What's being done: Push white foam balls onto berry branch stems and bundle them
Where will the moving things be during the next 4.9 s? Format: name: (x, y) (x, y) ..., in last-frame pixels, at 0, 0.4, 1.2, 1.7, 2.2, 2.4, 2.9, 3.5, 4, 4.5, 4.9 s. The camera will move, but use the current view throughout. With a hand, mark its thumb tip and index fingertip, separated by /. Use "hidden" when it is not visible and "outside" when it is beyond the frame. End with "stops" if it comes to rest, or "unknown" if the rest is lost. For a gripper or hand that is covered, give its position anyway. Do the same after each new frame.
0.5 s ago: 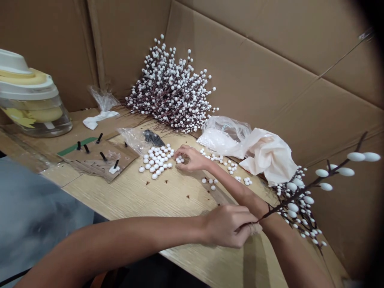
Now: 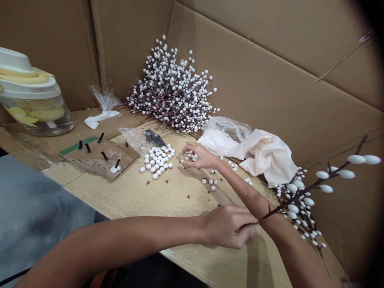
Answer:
left hand: (250, 228)/(254, 235) (251, 227)/(257, 234) (253, 227)/(259, 234) (251, 228)/(253, 232) (252, 228)/(256, 234) (254, 227)/(260, 232) (259, 229)/(258, 232) (256, 228)/(258, 230) stops
right hand: (184, 163)/(183, 156) (168, 160)/(167, 158) (171, 158)/(167, 158) (178, 160)/(176, 159) (182, 153)/(176, 149) (171, 154)/(166, 150) (171, 157)/(168, 154) (178, 163)/(175, 158) (166, 171)/(159, 162) (167, 170)/(158, 167) (162, 171)/(158, 170)

